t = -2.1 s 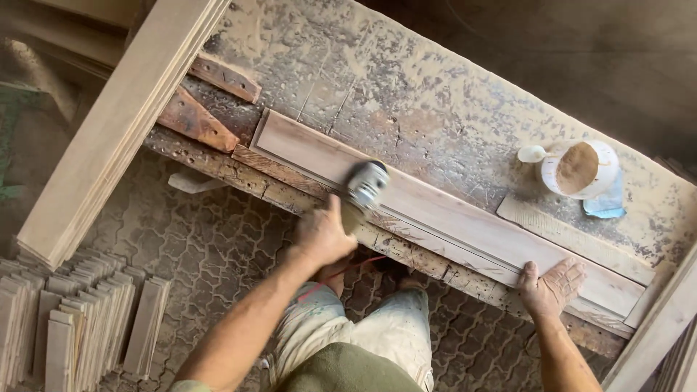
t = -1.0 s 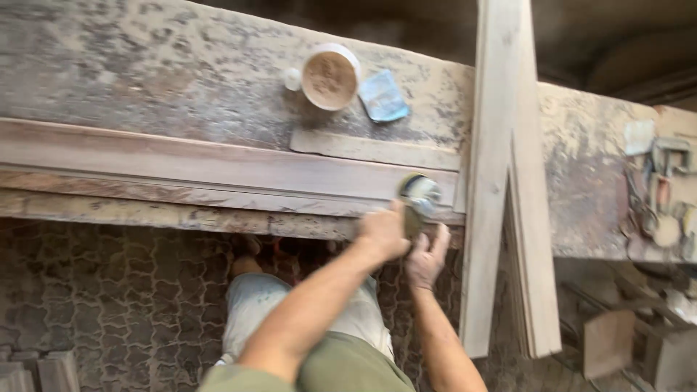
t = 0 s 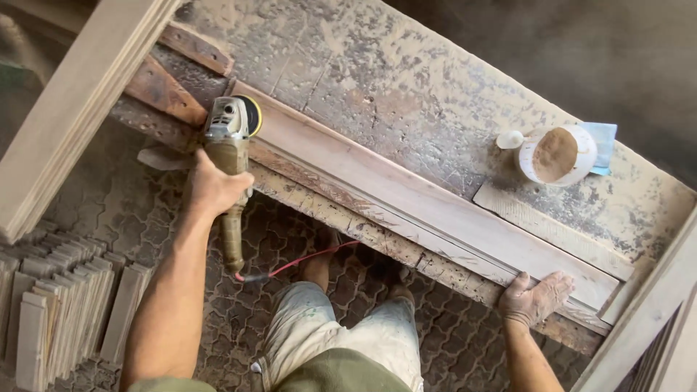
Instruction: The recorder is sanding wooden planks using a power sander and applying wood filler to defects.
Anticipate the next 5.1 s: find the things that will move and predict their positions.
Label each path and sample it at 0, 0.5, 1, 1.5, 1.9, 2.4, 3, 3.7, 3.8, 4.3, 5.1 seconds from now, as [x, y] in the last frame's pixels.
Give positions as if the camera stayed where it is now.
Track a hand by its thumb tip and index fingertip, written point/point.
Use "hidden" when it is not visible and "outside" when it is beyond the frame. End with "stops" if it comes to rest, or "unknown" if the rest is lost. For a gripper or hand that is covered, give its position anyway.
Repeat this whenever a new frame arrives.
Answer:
power disc sander: [228, 161] [270, 185] [370, 220] [313, 189] [287, 189] [517, 292] [347, 223] [320, 280] [381, 297] outside [653, 344]
left hand: [246, 182]/[222, 156] [275, 199]/[257, 181] [366, 247]/[350, 215] [312, 212]/[293, 186] [311, 211]/[283, 192] [557, 347]/[543, 309] [382, 276]/[359, 248] unknown
right hand: [525, 272]/[562, 271] [535, 266]/[572, 269] [527, 268]/[570, 268] [531, 263]/[570, 264] [517, 275]/[557, 279] [520, 375]/[530, 360] [487, 363]/[492, 346] outside/[378, 363] outside/[407, 377] outside outside

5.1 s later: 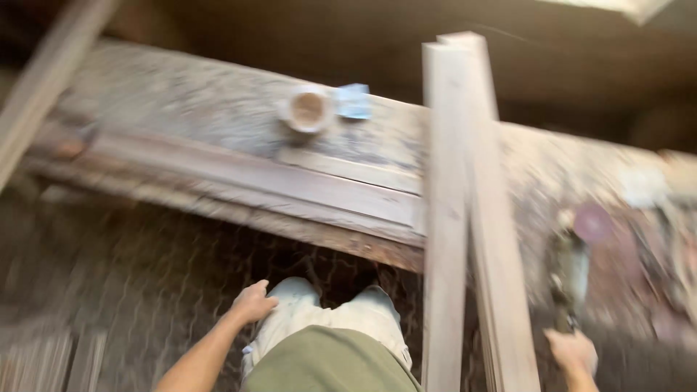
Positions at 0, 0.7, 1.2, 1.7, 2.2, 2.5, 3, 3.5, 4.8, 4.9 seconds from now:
power disc sander: [570, 267] [577, 259] [585, 252] stops
pinkish wooden plank: [261, 177] [239, 182] [208, 165] [210, 243] [154, 166] [41, 92] hidden hidden hidden hidden
pale wooden plank with knots: [446, 218] [446, 218] [446, 218] [446, 218] [446, 218] [446, 218] [446, 218] [446, 218] [470, 219] [459, 216]
left hand: [271, 302]/[262, 286] [223, 186]/[217, 175] [230, 167]/[221, 160] [167, 250]/[159, 243] [108, 245]/[103, 231] [43, 159]/[26, 153] unknown

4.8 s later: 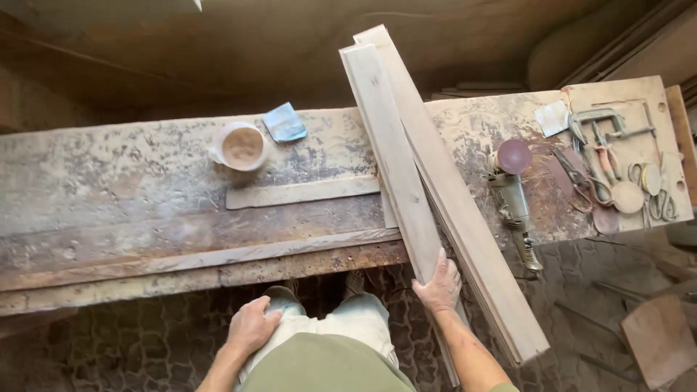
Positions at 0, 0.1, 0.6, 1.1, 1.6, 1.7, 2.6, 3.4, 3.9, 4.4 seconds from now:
pale wooden plank with knots: [405, 196] [396, 199] [244, 156] [301, 211] [216, 256] [201, 259] [197, 270] stops
small white glue bottle: [216, 154] [216, 154] [216, 154] [216, 154] [216, 154] [216, 154] [221, 168] [214, 289] [196, 297] [239, 260]
left hand: [279, 314]/[269, 312] [293, 316]/[280, 319] [259, 214]/[284, 214] [252, 237]/[231, 231] [248, 242]/[229, 244] [255, 238]/[235, 236] [225, 172]/[219, 167] [234, 285]/[223, 289] [216, 291]/[212, 296] [248, 265]/[242, 264]
right hand: [415, 283]/[444, 250] [407, 283]/[436, 249] [341, 294]/[379, 254] [352, 319]/[359, 297] [330, 319]/[343, 304] [311, 321]/[325, 307] [295, 316]/[308, 300] [259, 172]/[259, 166] [214, 236]/[218, 240] [389, 178]/[381, 162]

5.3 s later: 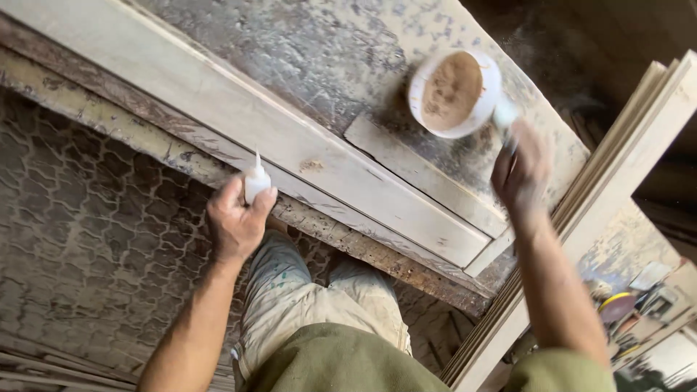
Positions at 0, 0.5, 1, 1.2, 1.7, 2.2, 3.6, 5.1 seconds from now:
small white glue bottle: [257, 183] [229, 130] [233, 145] [270, 196] [292, 202] [295, 204] [153, 71] [335, 211]
folded blue sandpaper sheet: [505, 114] [316, 180] [329, 191] [398, 209] [397, 209] [397, 209] [389, 201] [443, 243]
left hand: [278, 186]/[266, 185] [241, 135]/[234, 133] [244, 154]/[237, 154] [280, 203]/[264, 212] [303, 208]/[289, 224] [305, 210]/[291, 225] [154, 73]/[156, 70] [341, 218]/[328, 220]
right hand: [498, 144]/[503, 126] [326, 203]/[311, 177] [336, 216]/[324, 191] [385, 232]/[385, 207] [390, 235]/[390, 207] [390, 236]/[390, 208] [356, 211]/[363, 190] [414, 254]/[426, 236]

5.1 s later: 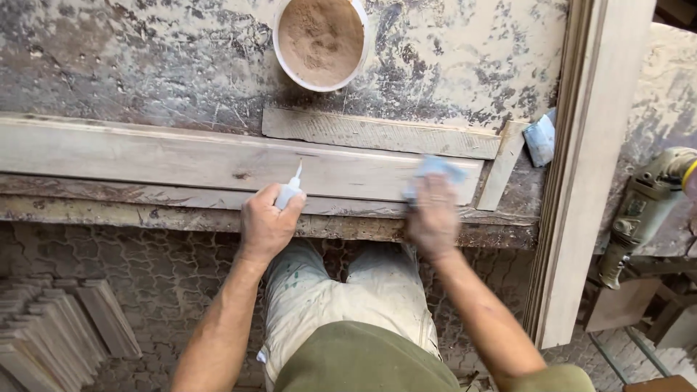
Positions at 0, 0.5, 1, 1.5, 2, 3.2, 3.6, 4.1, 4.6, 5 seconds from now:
small white glue bottle: [290, 193] [351, 200] [452, 206] [452, 203] [444, 203] [269, 227] [330, 205] [345, 189] stops
folded blue sandpaper sheet: [436, 177] [524, 188] [534, 189] [534, 188] [532, 189] hidden [519, 192] [428, 208] [466, 209] [469, 195]
left hand: [299, 197]/[290, 204] [358, 208]/[346, 214] [461, 214]/[441, 216] [461, 211]/[442, 216] [450, 211]/[435, 218] [278, 235]/[275, 224] [339, 213]/[332, 206] [353, 194]/[345, 187] stops
right hand: [411, 201]/[410, 178] [490, 202]/[504, 186] [494, 200]/[510, 184] [495, 199]/[510, 182] [493, 200]/[509, 183] [344, 42]/[347, 67] [464, 206]/[479, 187] [430, 220]/[427, 198] [449, 219]/[460, 197] [449, 207]/[461, 185]

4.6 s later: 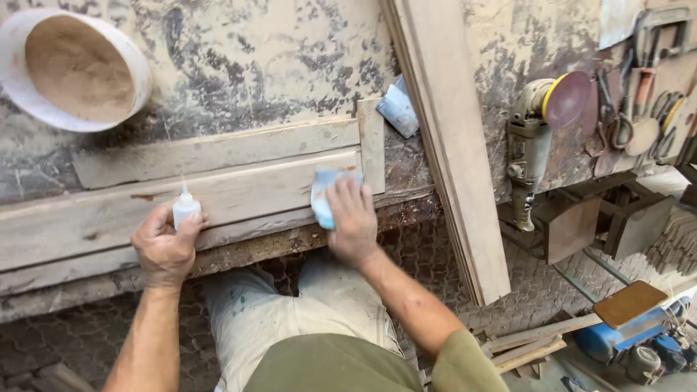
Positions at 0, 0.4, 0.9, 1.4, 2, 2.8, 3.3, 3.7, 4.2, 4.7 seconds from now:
small white glue bottle: [186, 209] [185, 213] [182, 206] [183, 210] [255, 214] [321, 199] [307, 200] [310, 201] [306, 200] outside
folded blue sandpaper sheet: [333, 194] [334, 178] [323, 197] [337, 178] [396, 158] [396, 167] [395, 165] [395, 164] [388, 161] [333, 169]
left hand: [196, 215]/[192, 210] [193, 217]/[188, 208] [194, 211]/[185, 202] [193, 212]/[184, 203] [270, 222]/[258, 214] [325, 202]/[322, 212] [313, 205]/[307, 216] [317, 205]/[308, 218] [315, 208]/[310, 212] outside
right hand: [326, 208]/[330, 182] [326, 195]/[327, 169] [318, 207]/[317, 183] [333, 195]/[329, 170] [393, 178]/[381, 155] [394, 181]/[391, 158] [394, 180]/[389, 156] [391, 180]/[388, 155] [384, 181]/[381, 156] [334, 185]/[325, 163]

